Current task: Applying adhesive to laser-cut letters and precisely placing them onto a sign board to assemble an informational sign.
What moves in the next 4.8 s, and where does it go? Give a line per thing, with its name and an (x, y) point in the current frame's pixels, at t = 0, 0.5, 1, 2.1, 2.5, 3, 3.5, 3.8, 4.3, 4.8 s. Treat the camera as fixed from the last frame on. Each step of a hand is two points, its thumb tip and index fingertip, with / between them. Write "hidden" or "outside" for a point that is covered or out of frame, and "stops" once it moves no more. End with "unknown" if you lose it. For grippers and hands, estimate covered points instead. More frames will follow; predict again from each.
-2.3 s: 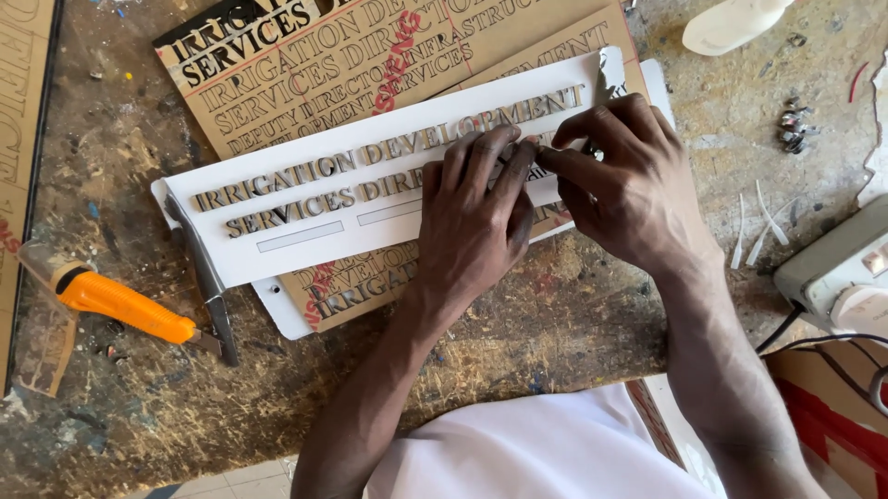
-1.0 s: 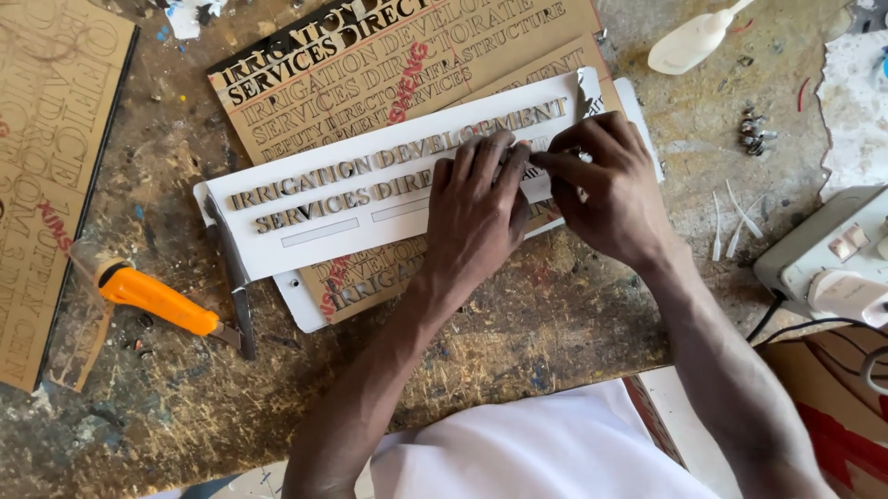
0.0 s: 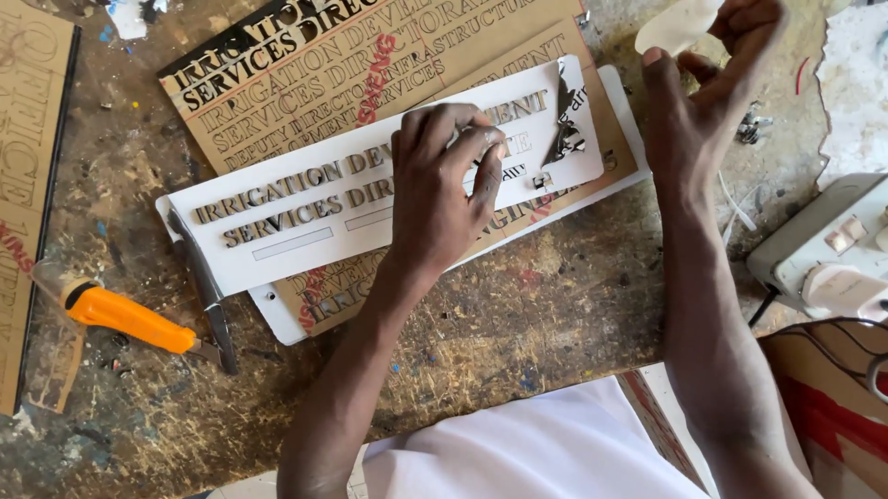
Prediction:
white plastic glue bottle: (677, 28) (674, 31) (673, 32) (667, 26) (676, 25) (687, 50) (662, 91) (657, 96) (650, 99) (648, 99)
right hand: (655, 63)/(718, 30) (650, 57)/(701, 38) (652, 59)/(696, 42) (648, 63)/(700, 24) (649, 41)/(690, 5) (662, 68)/(691, 18) (670, 70)/(659, 84) (647, 77)/(653, 102) (633, 82)/(646, 99) (632, 80)/(638, 97)

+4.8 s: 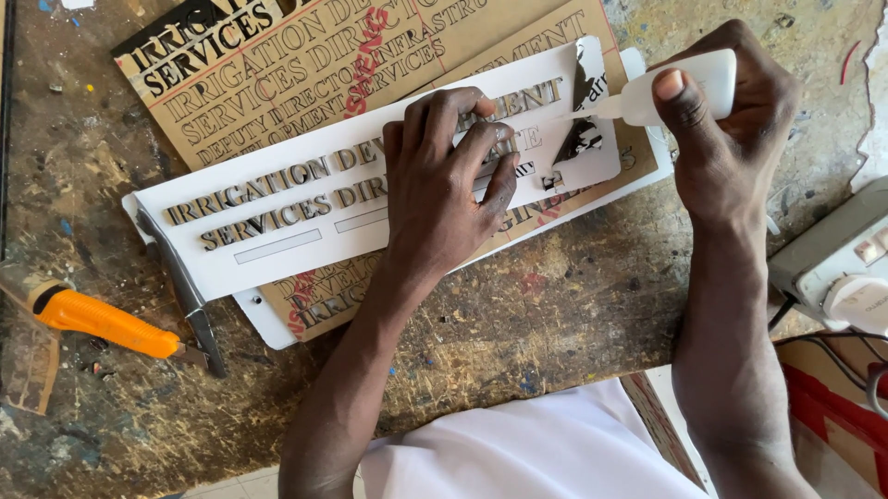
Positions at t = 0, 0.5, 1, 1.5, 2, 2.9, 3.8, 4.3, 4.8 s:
white plastic glue bottle: (676, 91) (675, 94) (674, 98) (688, 94) (688, 92) (685, 90) (740, 40) (699, 42) (706, 51)
right hand: (664, 76)/(666, 91) (662, 77)/(666, 96) (658, 78)/(664, 99) (672, 71)/(689, 105) (676, 71)/(687, 98) (673, 73)/(680, 93) (742, 38)/outside (665, 56)/(713, 40) (821, 45)/(832, 38)

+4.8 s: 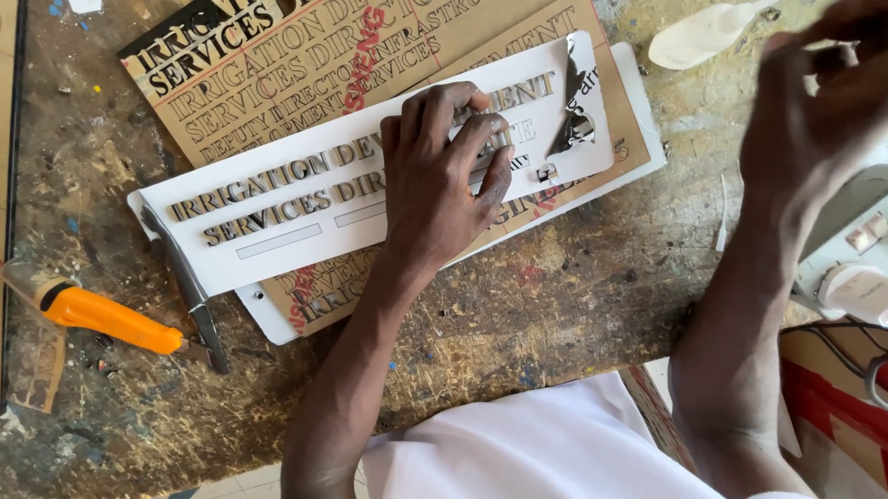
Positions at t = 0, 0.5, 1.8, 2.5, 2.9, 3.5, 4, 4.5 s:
small laser-cut letter E: (547, 173) (543, 175) (562, 140) (543, 128) (529, 129) stops
left hand: (501, 149)/(490, 138) (504, 151)/(491, 128) (498, 154)/(490, 130) (497, 154)/(486, 133) (520, 155)/(505, 111) (521, 155)/(500, 122) (525, 160)/(507, 111) (506, 147)/(503, 129)
right hand: (805, 34)/(815, 26) (563, 185)/(530, 164) (561, 148)/(552, 126) (550, 136)/(547, 123) (544, 132)/(552, 138) (520, 152)/(518, 121) (529, 146)/(530, 122) (535, 139)/(527, 115)

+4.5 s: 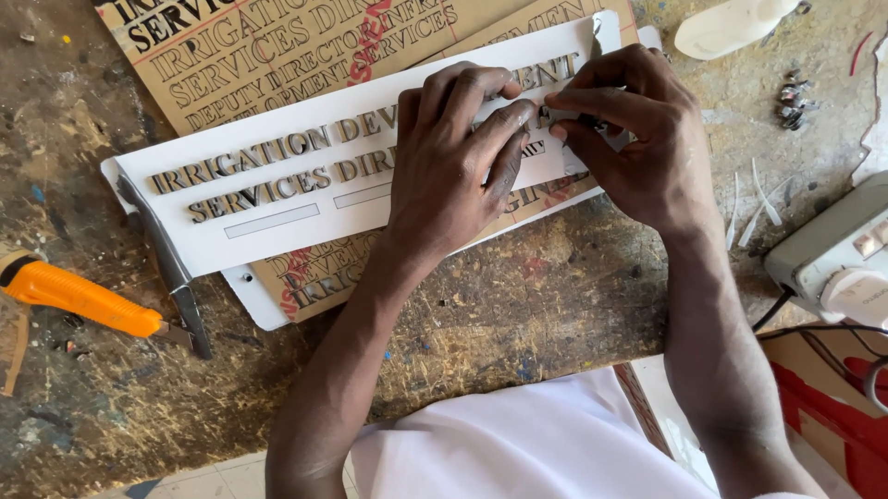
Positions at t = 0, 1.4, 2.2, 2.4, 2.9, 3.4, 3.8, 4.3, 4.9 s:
left hand: (526, 129)/(525, 109) (519, 134)/(529, 116) (525, 128)/(524, 115) (524, 129)/(524, 117) (524, 128)/(524, 114) (525, 129)/(525, 114) (521, 132)/(527, 112) (510, 141)/(531, 114) (516, 143)/(530, 116)

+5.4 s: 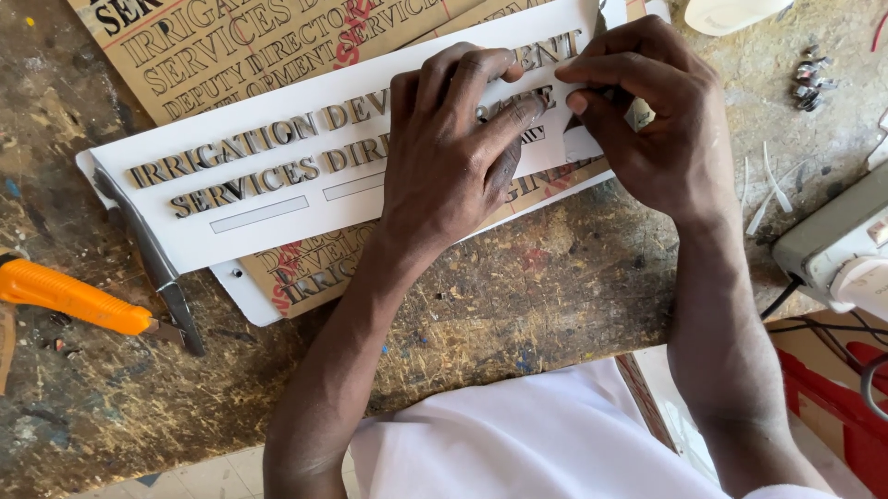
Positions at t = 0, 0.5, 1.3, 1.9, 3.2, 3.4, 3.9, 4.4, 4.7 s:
left hand: (514, 128)/(532, 99) (518, 127)/(529, 100) (522, 126)/(526, 109) (518, 130)/(531, 101) (541, 106)/(531, 88) (538, 106)/(531, 92) (539, 106)/(530, 84) (535, 100)/(546, 86) (526, 117)/(543, 96)
right hand: (571, 88)/(560, 72) (559, 93)/(558, 78) (563, 92)/(552, 87) (569, 88)/(557, 75) (570, 90)/(561, 74) (566, 90)/(558, 75) (595, 80)/(568, 68) (661, 46)/(638, 24) (705, 15)/outside

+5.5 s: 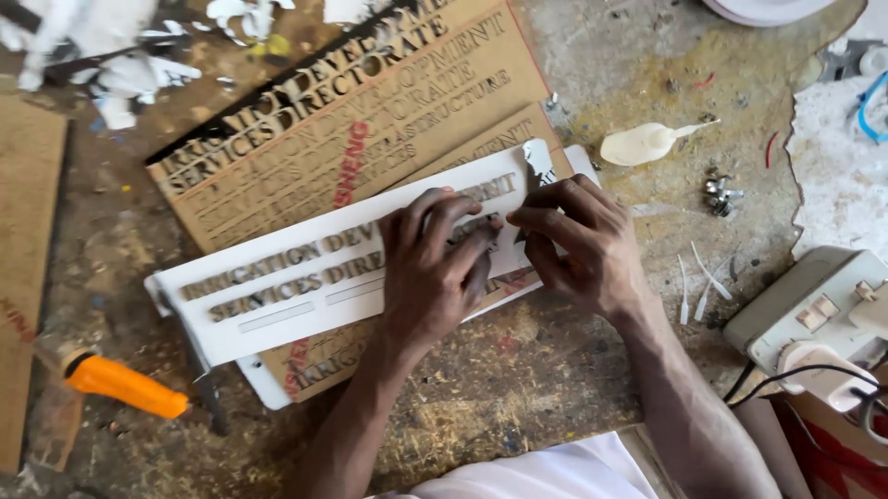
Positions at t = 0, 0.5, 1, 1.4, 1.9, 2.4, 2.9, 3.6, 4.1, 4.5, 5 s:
left hand: (481, 236)/(491, 235) (473, 256)/(482, 246) (466, 257)/(484, 240) (467, 255)/(480, 244) (469, 269)/(480, 257) (463, 272)/(482, 249) (464, 268)/(485, 247) (473, 263)/(490, 233) (477, 262)/(487, 235) (471, 259)/(488, 244) (469, 255)/(488, 234)
right hand: (540, 217)/(519, 226) (522, 246)/(507, 250) (520, 250)/(506, 250) (513, 242)/(511, 245) (518, 256)/(502, 254) (511, 261)/(491, 257) (511, 248)/(492, 239) (515, 242)/(498, 229) (511, 242)/(497, 230) (529, 237)/(518, 233) (517, 247)/(504, 248)

